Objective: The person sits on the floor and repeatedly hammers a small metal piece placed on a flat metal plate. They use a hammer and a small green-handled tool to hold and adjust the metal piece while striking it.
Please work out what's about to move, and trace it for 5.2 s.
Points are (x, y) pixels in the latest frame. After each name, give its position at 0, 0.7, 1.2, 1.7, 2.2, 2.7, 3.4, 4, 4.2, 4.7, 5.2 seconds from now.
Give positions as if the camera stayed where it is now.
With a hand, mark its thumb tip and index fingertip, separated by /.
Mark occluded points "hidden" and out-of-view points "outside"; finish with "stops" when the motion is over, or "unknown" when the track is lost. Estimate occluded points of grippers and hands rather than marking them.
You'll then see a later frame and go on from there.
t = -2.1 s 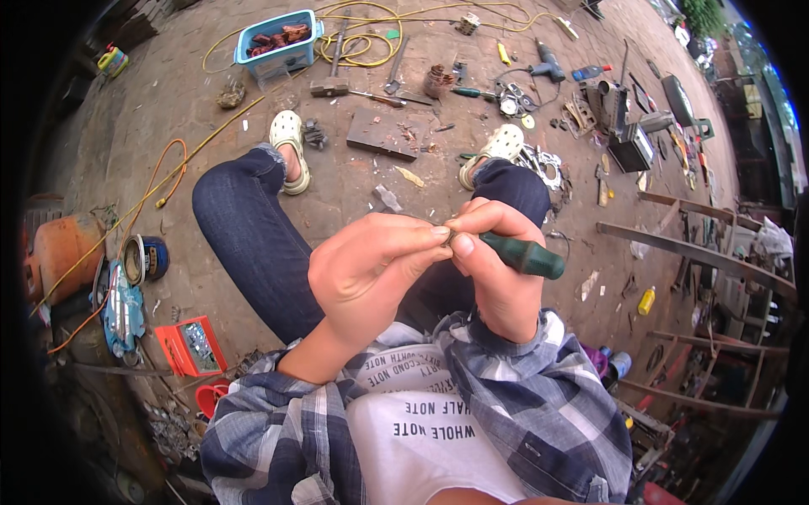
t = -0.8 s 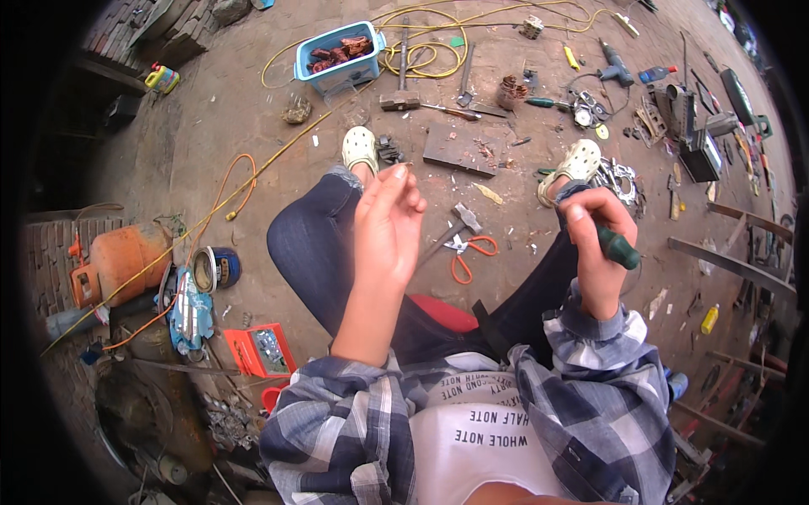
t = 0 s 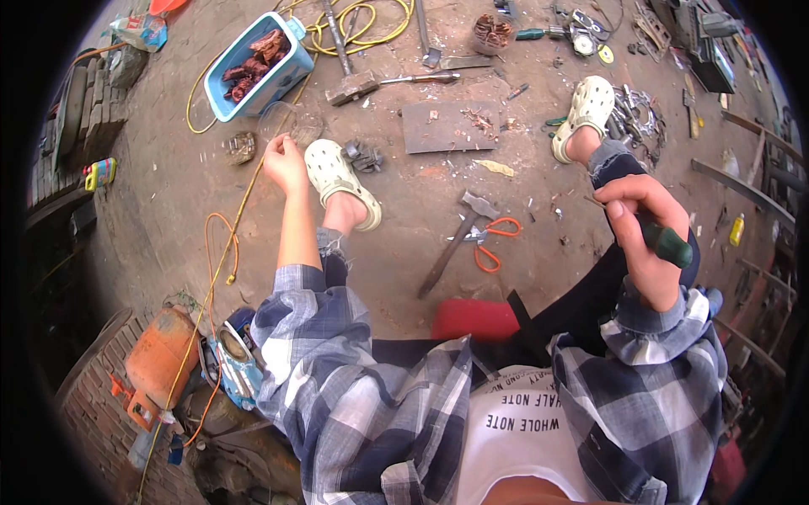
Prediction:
green-handled screwdriver: (660, 240) (662, 246) (672, 260) (676, 263) (670, 260) (664, 258) (640, 238) (631, 269) (620, 274) (631, 276) (634, 273)
small metal piece: hidden hidden hidden hidden (448, 121) (438, 126) (590, 212) (595, 240) (588, 244) (582, 258) (579, 265)
left hand: (289, 137)/(291, 135) (422, 131)/(416, 126) (428, 145)/(422, 137) (442, 144)/(440, 140) (449, 126)/(447, 117) (447, 123)/(443, 121) (579, 224)/(577, 205) (585, 244)/(586, 236) (576, 248)/(577, 238) (571, 269)/(572, 251) (570, 275)/(572, 270)
right hand: (610, 204)/(606, 201) (620, 224)/(624, 224) (631, 247)/(636, 235) (632, 252)/(639, 237) (630, 248)/(633, 236) (620, 243)/(626, 231) (603, 222)/(604, 209) (603, 248)/(613, 240) (601, 246)/(610, 239) (602, 264)/(599, 252) (597, 268)/(592, 261)

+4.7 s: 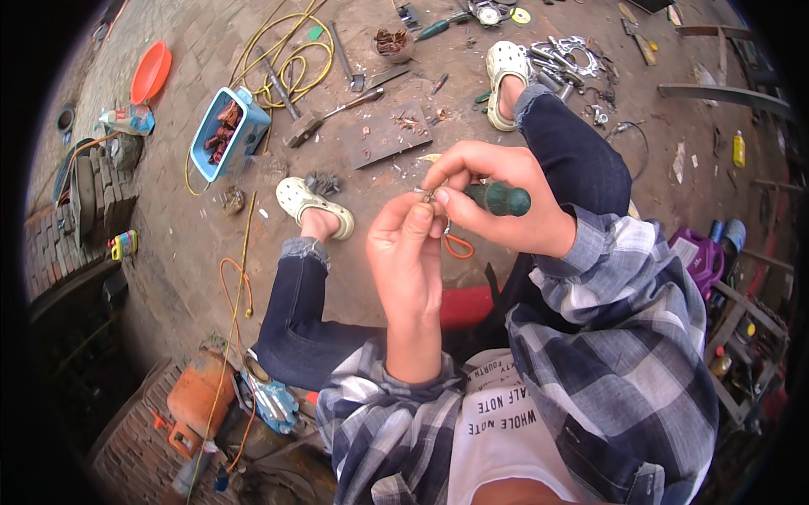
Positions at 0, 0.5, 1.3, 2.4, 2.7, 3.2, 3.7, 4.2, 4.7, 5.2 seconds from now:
green-handled screwdriver: (496, 198) (497, 194) (495, 203) (438, 146) (430, 144) (408, 143) (403, 144) (401, 146) stops
small metal piece: (430, 197) (423, 203) (424, 203) (392, 160) (393, 159) (395, 159) (395, 158) (378, 158) stops
left hand: (420, 209)/(424, 194) (412, 214)/(421, 211) (427, 213)/(414, 204) (394, 160)/(391, 160) (396, 161)/(391, 161) (397, 159)/(393, 164) (398, 158)/(394, 164) (400, 151)/(387, 148) stops
right hand: (446, 195)/(437, 185) (441, 199)/(432, 195) (438, 201)/(431, 189) (425, 156)/(426, 148) (418, 150)/(424, 143) (396, 147)/(404, 142) (392, 147)/(399, 142) (388, 150)/(394, 143) (418, 170)/(423, 158) (385, 156)/(377, 145)

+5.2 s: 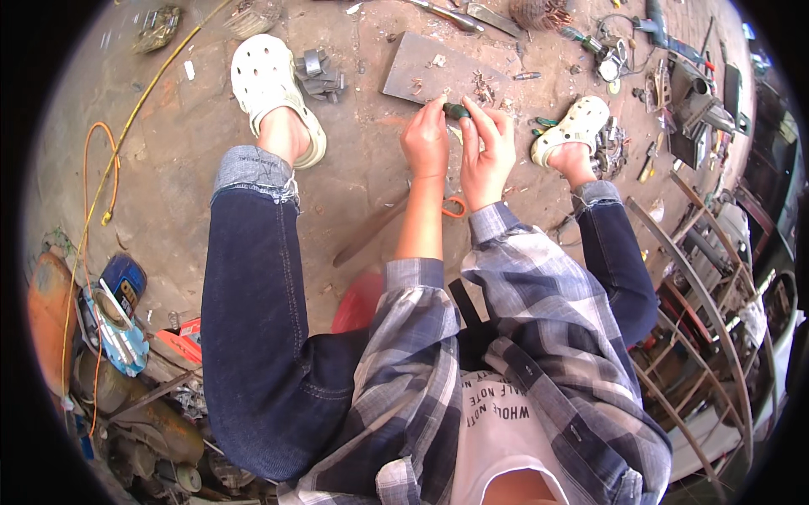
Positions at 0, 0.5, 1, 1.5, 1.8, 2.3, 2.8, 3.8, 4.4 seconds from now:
green-handled screwdriver: (451, 111) (475, 113) (470, 106) (482, 112) (482, 116) (466, 107) (477, 115) (467, 106) (472, 133)
wooden-handled hammer: (398, 206) (398, 206) (424, 181) (491, 171) (552, 175) (521, 168) (525, 162) (487, 157) (488, 163)
left hand: (441, 112)/(440, 98) (479, 117)/(474, 99) (476, 115)/(468, 94) (481, 118)/(479, 100) (482, 123)/(479, 103) (471, 111)/(464, 94) (477, 124)/(473, 103) (467, 112)/(458, 95) (474, 137)/(465, 122)
right hand: (463, 124)/(467, 104) (493, 138)/(492, 129) (401, 202)/(412, 204) (453, 195)/(456, 196) (518, 174)/(528, 175) (508, 174)/(527, 165) (506, 173)/(523, 163) (486, 165)/(496, 159) (475, 189)/(477, 195)

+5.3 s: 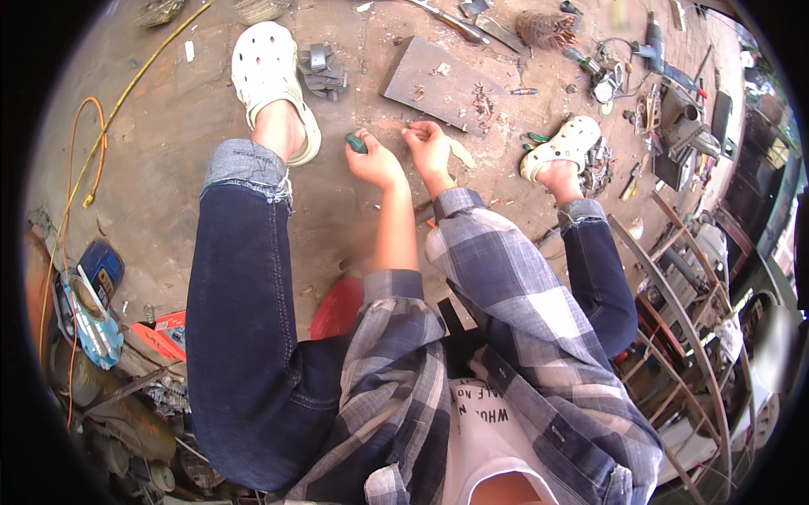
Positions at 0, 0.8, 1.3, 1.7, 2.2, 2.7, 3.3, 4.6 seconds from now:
green-handled screwdriver: (358, 144) (433, 120) (469, 131) (485, 137) (372, 136) (429, 145) (444, 147) (452, 141)
small metal piece: (406, 128) (495, 119) (522, 122) (525, 124) (446, 105) (438, 110) stops
left hand: (362, 131)/(361, 132) (463, 114)/(462, 106) (500, 125)/(501, 113) (506, 131)/(504, 112) (389, 108)/(387, 112) (438, 135)/(432, 125) (452, 138)/(447, 127) (454, 131)/(451, 121)
right hand: (402, 131)/(412, 127) (489, 129)/(487, 117) (521, 130)/(523, 116) (524, 134)/(526, 123) (447, 106)/(446, 103) (437, 115)/(442, 108) (431, 110)/(437, 105) (450, 139)/(455, 132)

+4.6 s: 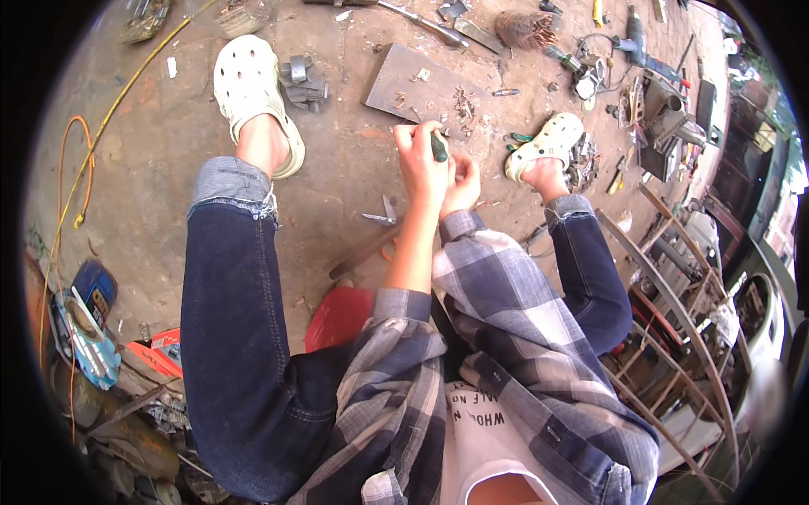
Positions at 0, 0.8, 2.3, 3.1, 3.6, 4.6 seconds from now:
wooden-handled hammer: (386, 235) (450, 189) (487, 195) (474, 183) stops
right hand: (435, 143)/(441, 136) (451, 200)/(451, 212) (461, 218)/(471, 209) (448, 211)/(451, 214) (449, 211)/(453, 208) (467, 207)/(470, 198)

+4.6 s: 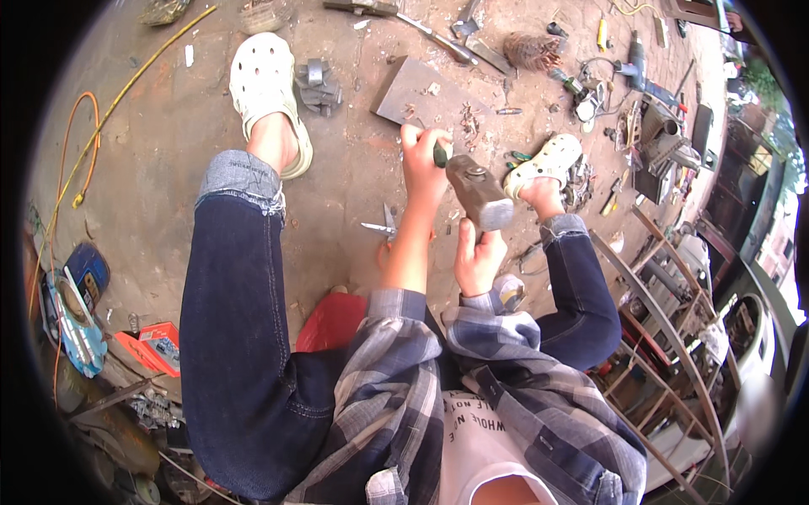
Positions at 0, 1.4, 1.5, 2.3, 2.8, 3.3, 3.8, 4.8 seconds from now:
green-handled screwdriver: (439, 153) (394, 144) (393, 144) (394, 146) (400, 145) (456, 138) (425, 138) (544, 335)
wooden-handled hammer: (479, 193) (442, 202) (442, 202) (442, 202) (442, 202) (442, 202) (442, 202) hidden
small metal piece: hidden hidden hidden hidden (475, 65) (483, 117) (475, 178) (559, 270)
left hand: (448, 141)/(447, 135) (402, 126)/(406, 119) (401, 126)/(405, 119) (403, 128)/(405, 121) (408, 127)/(410, 119) (485, 126)/(484, 117) (445, 144)/(441, 147) (580, 330)/(585, 319)
right hand: (466, 215)/(469, 206) (472, 81)/(477, 77) (472, 80)/(477, 77) (463, 75)/(466, 71) (472, 67)/(482, 66) (508, 121)/(496, 114) (488, 185)/(486, 180) (601, 337)/(606, 325)

